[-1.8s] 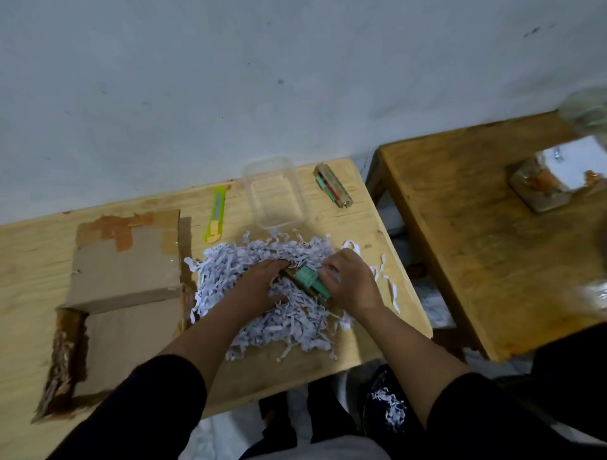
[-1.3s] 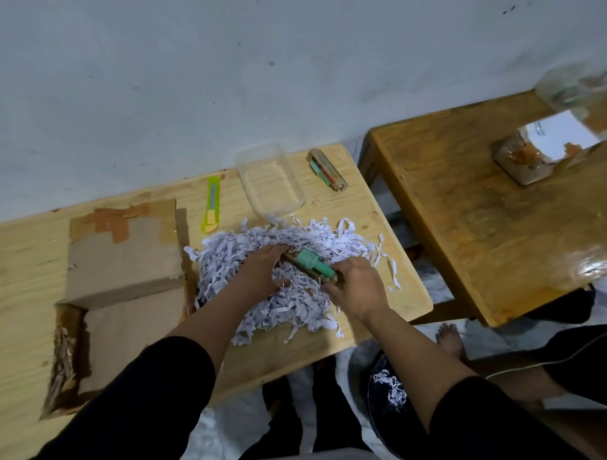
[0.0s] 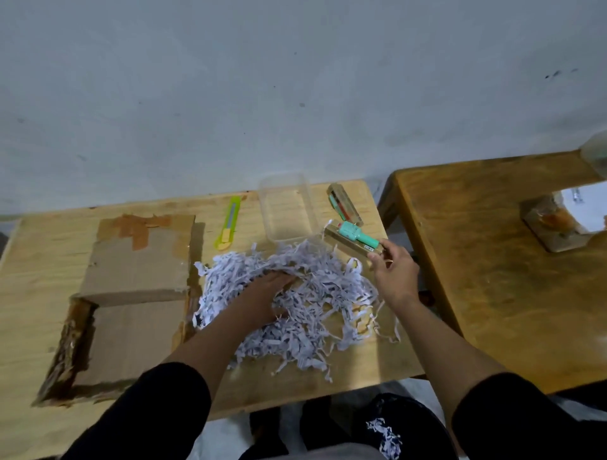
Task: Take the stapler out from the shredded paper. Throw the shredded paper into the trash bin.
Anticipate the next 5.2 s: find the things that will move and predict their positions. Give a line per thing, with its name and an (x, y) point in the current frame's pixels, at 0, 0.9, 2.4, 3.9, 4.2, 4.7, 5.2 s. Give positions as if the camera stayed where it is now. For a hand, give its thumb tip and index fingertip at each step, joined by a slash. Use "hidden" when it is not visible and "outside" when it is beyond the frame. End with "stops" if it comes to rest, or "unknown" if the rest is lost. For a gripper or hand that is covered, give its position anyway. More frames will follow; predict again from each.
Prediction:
stapler with mint green top: (353, 239) (346, 227) stops
pile of white shredded paper: (285, 302) (285, 302) (375, 328) (385, 447) stops
left hand: (289, 308)/(295, 269) (282, 291)/(286, 267) (361, 361)/(401, 331) outside/(554, 457) (570, 424)/(549, 383) (306, 354)/(290, 327) (273, 363)/(233, 338)
right hand: (373, 250)/(381, 236) (354, 260)/(369, 240) (394, 394)/(418, 334) outside outside (373, 344)/(392, 305) (325, 351)/(348, 316)

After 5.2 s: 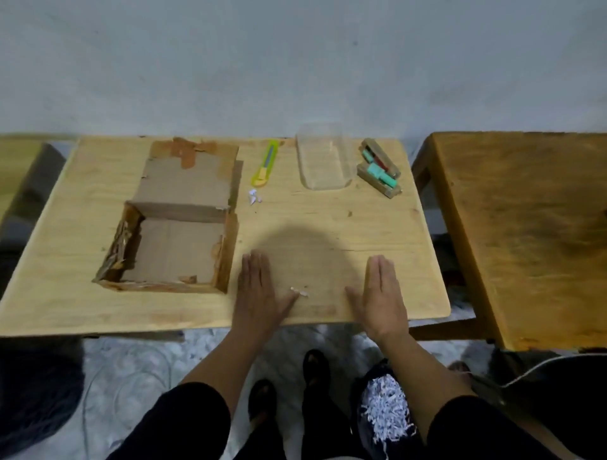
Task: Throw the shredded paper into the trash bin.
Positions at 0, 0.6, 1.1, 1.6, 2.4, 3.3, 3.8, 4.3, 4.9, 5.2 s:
small white paper scraps: (254, 196) (273, 194) (323, 257) (315, 266) (311, 263) (353, 289) (443, 369) hidden hidden hidden
left hand: (300, 284)/(263, 264) (303, 223)/(273, 195) (332, 266)/(324, 245) (277, 273)/(279, 251) (275, 272)/(278, 250) (289, 279)/(291, 254) (368, 313)/(368, 290) (376, 317)/(375, 293) (418, 283)/(412, 253) (313, 236)/(306, 205)
right hand: (349, 283)/(374, 256) (345, 230)/(353, 209) (337, 247)/(338, 241) (334, 281)/(362, 249) (291, 265)/(306, 248) (347, 273)/(345, 269) (436, 345)/(431, 339) (451, 410)/(463, 402) (479, 296)/(493, 272) (384, 233)/(402, 205)

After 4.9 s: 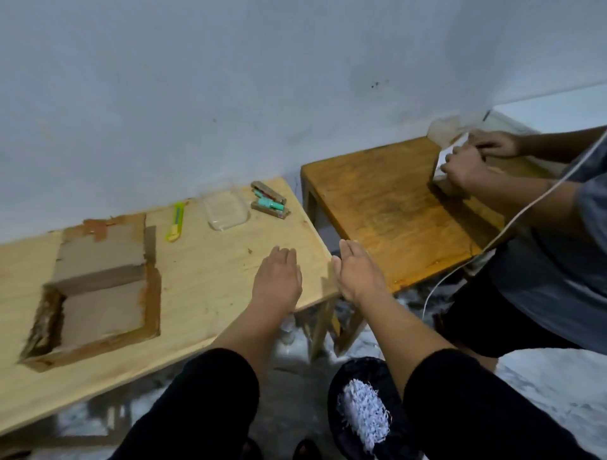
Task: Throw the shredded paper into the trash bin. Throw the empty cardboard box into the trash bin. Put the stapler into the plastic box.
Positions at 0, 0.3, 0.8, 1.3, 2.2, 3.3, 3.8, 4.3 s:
open cardboard box: (98, 289) (98, 289) (121, 284) (122, 282) (382, 316) (383, 416) hidden hidden
left hand: (297, 261)/(291, 244) (208, 249)/(200, 231) (36, 332)/(19, 308) (55, 345)/(53, 316) (318, 352)/(325, 300) (373, 219)/(365, 204) (244, 172)/(234, 161) (234, 213)/(205, 193)
right hand: (335, 254)/(343, 238) (253, 231)/(264, 211) (104, 313)/(134, 276) (96, 340)/(135, 300) (347, 392)/(425, 388) (409, 234)/(429, 213) (286, 179)/(302, 158) (271, 213)/(284, 186)

